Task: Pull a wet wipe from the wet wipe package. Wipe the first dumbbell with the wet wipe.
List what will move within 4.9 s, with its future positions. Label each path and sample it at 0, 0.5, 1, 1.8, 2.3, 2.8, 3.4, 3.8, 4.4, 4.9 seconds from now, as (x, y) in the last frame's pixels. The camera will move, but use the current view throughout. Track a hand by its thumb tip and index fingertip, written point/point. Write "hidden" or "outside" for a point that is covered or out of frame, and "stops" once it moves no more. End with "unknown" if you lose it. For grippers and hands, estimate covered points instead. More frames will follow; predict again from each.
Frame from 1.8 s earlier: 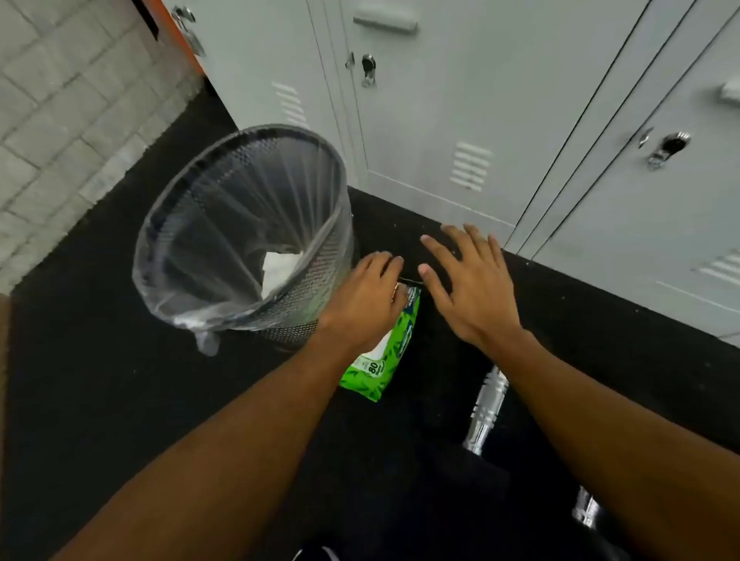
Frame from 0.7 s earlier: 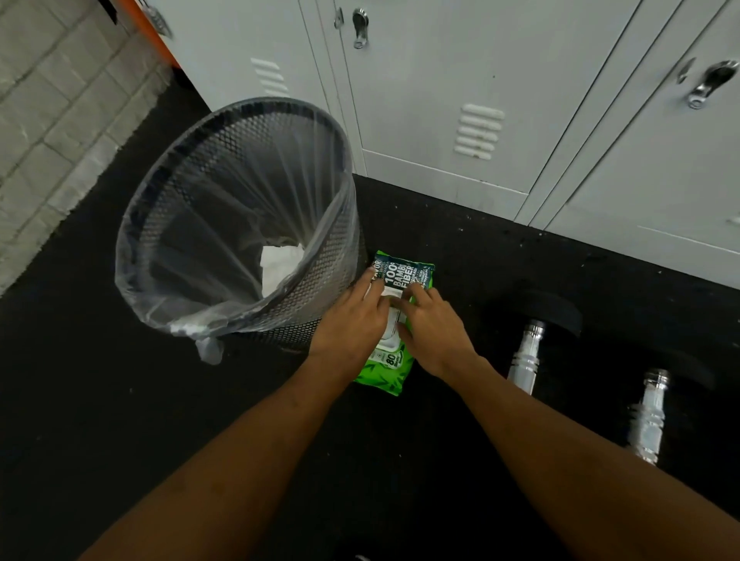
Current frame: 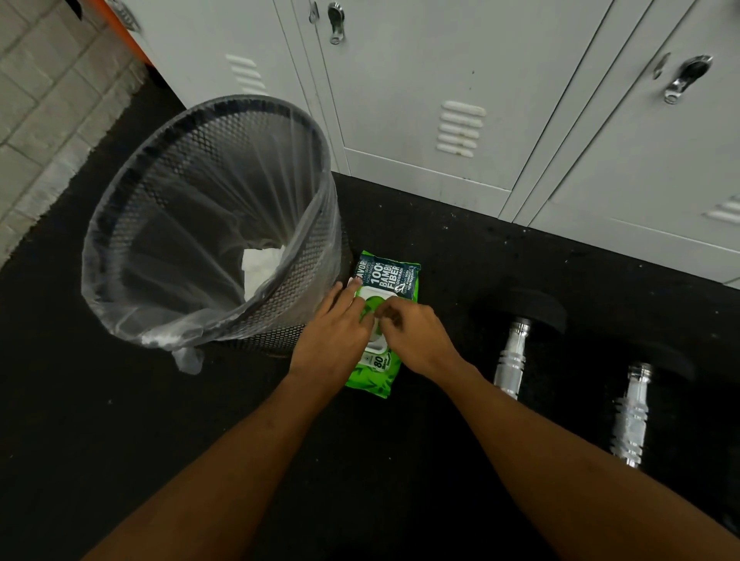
green wet wipe package: (378, 326) (376, 325) (375, 325) (385, 325) (385, 321) (378, 322) (399, 333) stops
white wet wipe: hidden hidden hidden (431, 292) (434, 304) (445, 306) (703, 287) (650, 276) (620, 326) (620, 333)
left hand: (352, 335)/(356, 321) (347, 351)/(350, 335) (350, 342)/(351, 329) (351, 344)/(364, 325) (367, 346)/(378, 314) (400, 327)/(402, 309) (675, 206)/(664, 217) (649, 199)/(622, 210) (608, 326)/(616, 278) (619, 326)/(601, 306)
right hand: (382, 320)/(377, 318) (373, 318)/(373, 313) (378, 320)/(371, 306) (444, 256)/(439, 262) (433, 298)/(436, 273) (428, 291)/(443, 275) outside/(636, 264) (674, 274)/(642, 265) (634, 313)/(645, 271) (650, 306)/(649, 296)

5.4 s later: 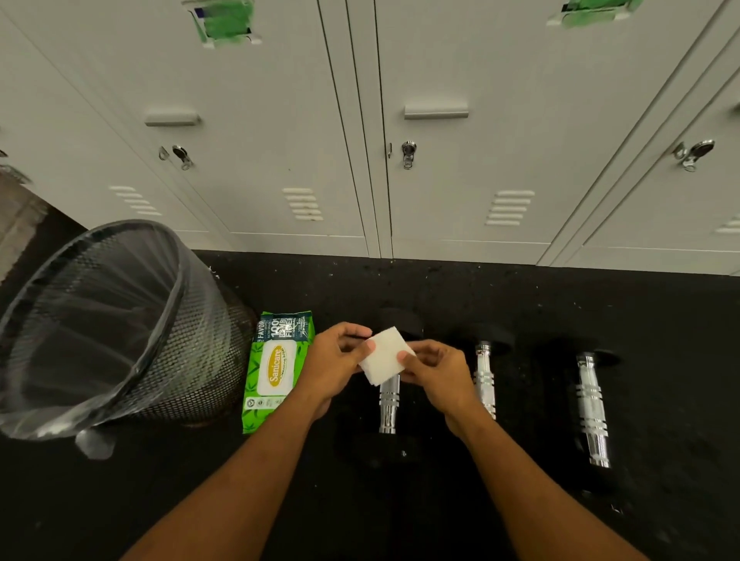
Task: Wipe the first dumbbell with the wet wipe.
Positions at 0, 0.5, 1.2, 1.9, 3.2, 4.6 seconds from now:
white wet wipe: (386, 355) (392, 360) (397, 362) (395, 382) (383, 385) (381, 350)
left hand: (371, 344)/(370, 333) (377, 356)/(373, 347) (403, 378)/(401, 351) (389, 394)/(393, 378) (380, 389)/(379, 388) (382, 350)/(381, 356)
right hand: (399, 356)/(401, 349) (403, 368)/(410, 366) (390, 480)/(368, 423) (384, 467)/(353, 425) (384, 468)/(354, 427) (380, 469)/(359, 416)

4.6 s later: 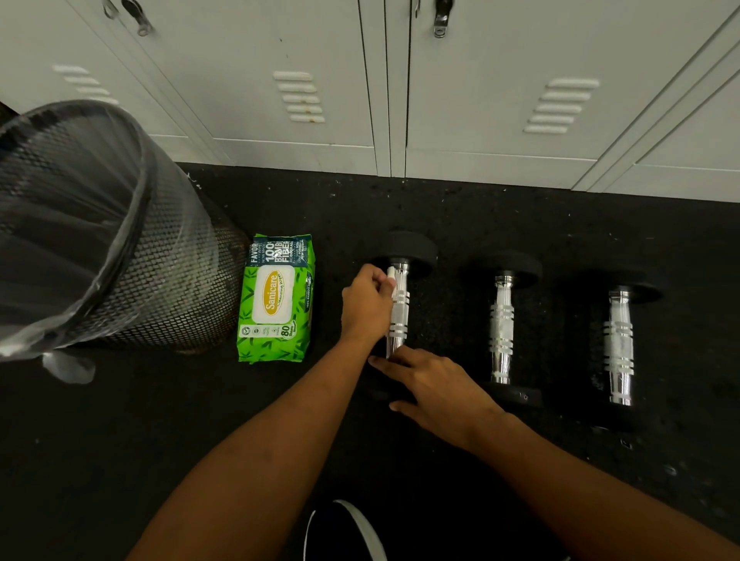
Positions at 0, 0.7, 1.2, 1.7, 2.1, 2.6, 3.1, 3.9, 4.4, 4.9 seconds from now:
white wet wipe: (390, 278) (391, 313) (403, 281) (405, 330) (412, 307) (408, 337) (414, 292) (412, 302) (409, 290) (406, 279)
left hand: (390, 278)/(389, 284) (392, 315)/(391, 320) (400, 288)/(407, 277) (397, 340)/(409, 342) (401, 309)/(411, 303) (398, 343)/(408, 346) (405, 288)/(419, 278) (388, 298)/(415, 287) (386, 342)/(408, 335) (397, 299)/(412, 293)

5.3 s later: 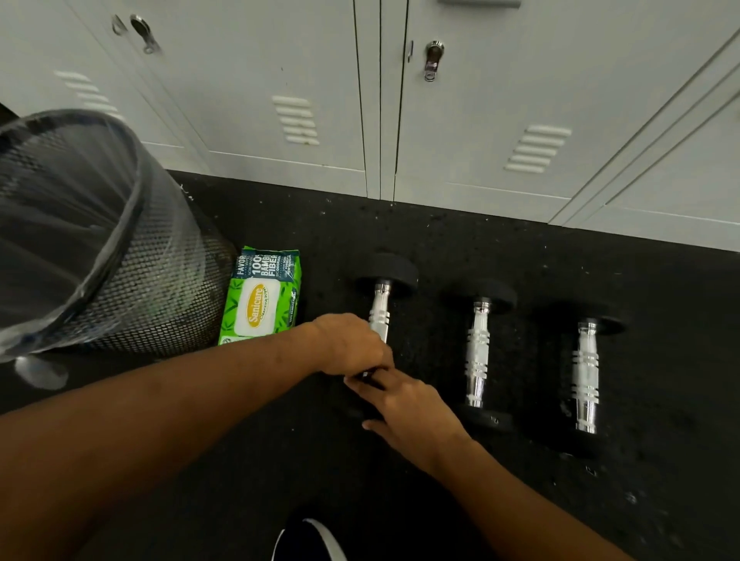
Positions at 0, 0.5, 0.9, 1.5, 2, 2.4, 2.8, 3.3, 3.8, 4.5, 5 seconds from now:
white wet wipe: (387, 316) (386, 336) (386, 343) (386, 353) (388, 312) (341, 304) (362, 311) (370, 301) (361, 338) (359, 341) (365, 302)
left hand: (372, 364)/(387, 365) (377, 321)/(396, 320) (374, 354)/(390, 354) (375, 350)/(386, 345) (374, 300)/(401, 296) (332, 304)/(339, 299) (357, 305)/(367, 307) (362, 292)/(376, 305) (356, 335)/(356, 350) (355, 335)/(356, 354) (364, 295)/(373, 306)

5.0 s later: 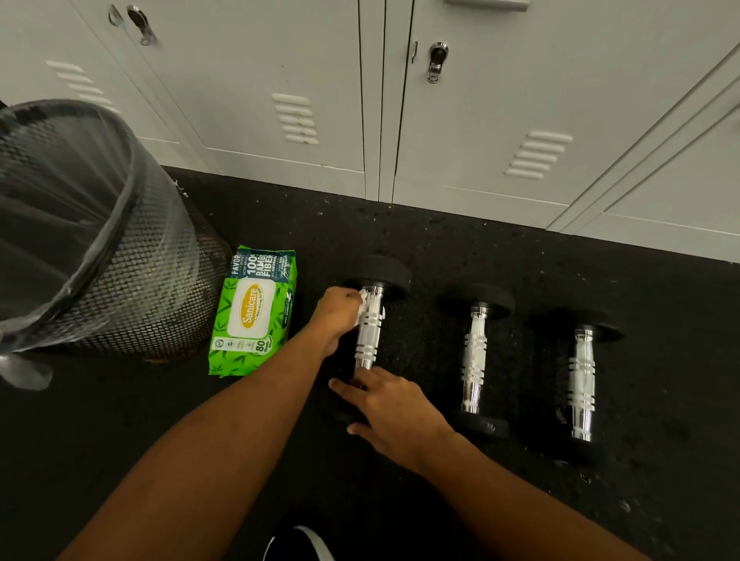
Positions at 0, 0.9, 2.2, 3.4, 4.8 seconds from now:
white wet wipe: (362, 304) (361, 304) (357, 338) hidden (384, 333)
left hand: (361, 298)/(370, 309) (364, 296)/(369, 313) (351, 335)/(357, 350) (387, 332)/(391, 317) (384, 323)/(386, 315)

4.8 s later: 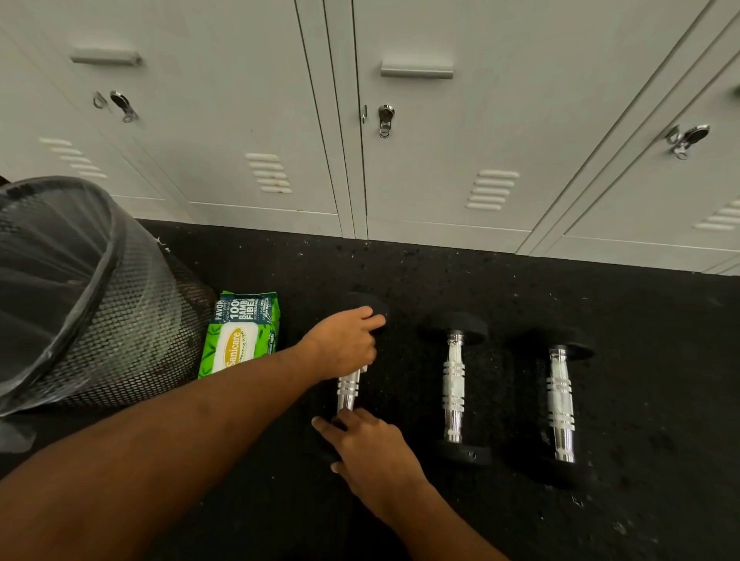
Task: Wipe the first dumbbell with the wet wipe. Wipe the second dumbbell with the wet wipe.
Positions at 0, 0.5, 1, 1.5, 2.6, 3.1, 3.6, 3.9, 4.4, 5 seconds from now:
white wet wipe: (364, 367) (360, 374) (360, 365) (362, 369) (356, 391) (420, 307) (482, 329) (468, 340) (467, 351) (466, 375)
left hand: (363, 357)/(366, 349) (349, 403)/(366, 402) (345, 386)/(363, 377) (346, 378)/(367, 362) (346, 385)/(343, 380) (407, 291)/(405, 297) (469, 318)/(472, 313) (463, 344)/(468, 332) (459, 359)/(468, 347) (465, 387)/(469, 377)
right hand: (333, 457)/(311, 407) (334, 458)/(312, 410) (329, 458)/(309, 407) (330, 459)/(309, 408) (322, 460)/(315, 403) (474, 379)/(476, 303) (524, 413)/(532, 344) (460, 452)/(467, 380) (450, 466)/(434, 422) (451, 466)/(433, 424)

